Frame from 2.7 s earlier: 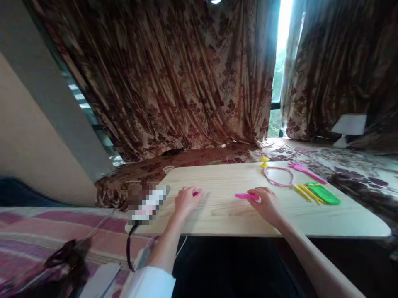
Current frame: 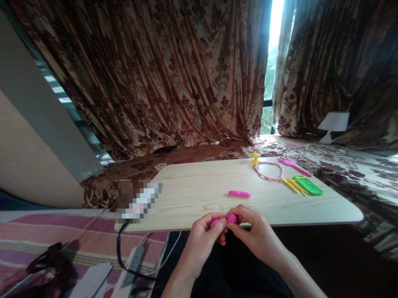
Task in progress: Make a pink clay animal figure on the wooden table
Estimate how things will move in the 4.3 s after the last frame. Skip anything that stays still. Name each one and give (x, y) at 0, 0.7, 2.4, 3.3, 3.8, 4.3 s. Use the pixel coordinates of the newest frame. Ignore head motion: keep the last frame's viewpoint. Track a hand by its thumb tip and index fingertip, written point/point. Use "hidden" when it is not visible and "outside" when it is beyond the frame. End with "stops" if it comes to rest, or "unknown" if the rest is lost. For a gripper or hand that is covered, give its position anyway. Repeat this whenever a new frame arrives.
shaped pink clay piece: (231, 219) (255, 202) hidden hidden hidden hidden
small pink clay lump: (216, 223) (198, 219) (196, 190) stops
left hand: (225, 218)/(230, 218) (213, 212)/(215, 212) unknown
right hand: (231, 223)/(228, 227) (250, 202)/(247, 200) (195, 240)/(195, 203) (186, 258)/(180, 215) (181, 244)/(178, 204) (192, 226)/(191, 193)

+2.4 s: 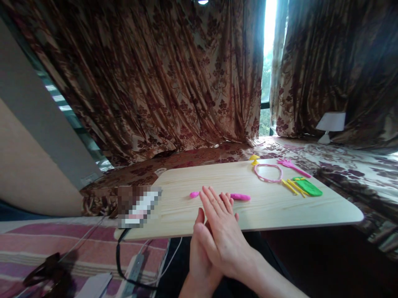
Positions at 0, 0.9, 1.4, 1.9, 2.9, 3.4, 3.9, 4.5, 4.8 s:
shaped pink clay piece: hidden hidden hidden hidden (220, 234) (225, 235) (228, 231) (230, 230) (232, 230)
right hand: (194, 245)/(194, 207) (185, 263)/(179, 220) (180, 249)/(177, 209) (191, 231)/(190, 197) (217, 207)/(210, 193) (228, 238)/(223, 237) (234, 234)/(224, 229) (238, 229)/(230, 231) (240, 225)/(236, 231)

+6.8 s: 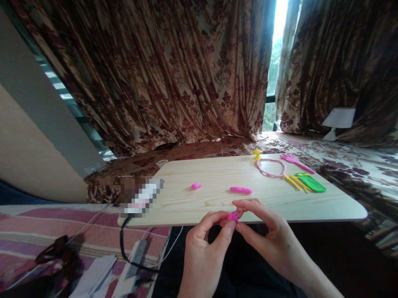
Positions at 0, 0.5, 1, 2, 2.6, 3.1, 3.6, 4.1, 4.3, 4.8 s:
left hand: (234, 220)/(235, 215) (232, 223)/(235, 221) (224, 218)/(226, 220) (224, 226)/(231, 225) (222, 225)/(229, 224) (221, 223)/(229, 211) (233, 220)/(234, 213) (238, 224)/(237, 218) stops
right hand: (239, 225)/(235, 206) (238, 224)/(236, 225) (238, 221)/(238, 223) (241, 224)/(237, 227) (239, 225)/(235, 228) (240, 217)/(237, 215) (241, 219)/(236, 213) (242, 217)/(238, 218) (246, 214)/(238, 215) (244, 216)/(235, 209)

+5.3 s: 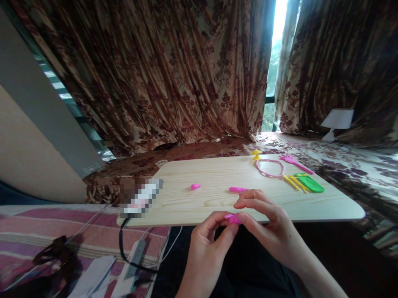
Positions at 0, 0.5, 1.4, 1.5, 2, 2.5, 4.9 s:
shaped pink clay piece: (233, 219) (224, 212) (229, 213) (229, 212) (233, 218) (230, 210) (227, 185)
left hand: (237, 223)/(236, 218) (231, 214)/(228, 212) (230, 216)/(233, 210) (231, 216)/(233, 210) (228, 220)/(234, 213) (229, 217)/(225, 213) (228, 187)/(227, 182)
right hand: (240, 215)/(235, 214) (241, 222)/(243, 217) (236, 222)/(236, 222) (235, 222)/(235, 223) (244, 214)/(237, 205) (244, 215)/(240, 210) (233, 190)/(232, 185)

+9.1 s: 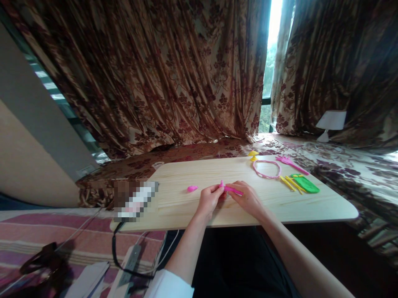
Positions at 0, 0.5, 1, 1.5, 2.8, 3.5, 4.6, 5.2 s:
long pink clay roll: (234, 191) (235, 190) (235, 189) (236, 189) (233, 198) (240, 222) (245, 237) (245, 238)
shaped pink clay piece: hidden (225, 187) (226, 185) (226, 183) (221, 190) (224, 202) (226, 209) (225, 211)
right hand: (229, 192)/(224, 186) (229, 191)/(226, 187) (230, 189)/(226, 190) (230, 188)/(230, 185) (223, 191)/(218, 193) (221, 199)/(219, 201) (226, 189)/(217, 195) (230, 200)/(228, 205)

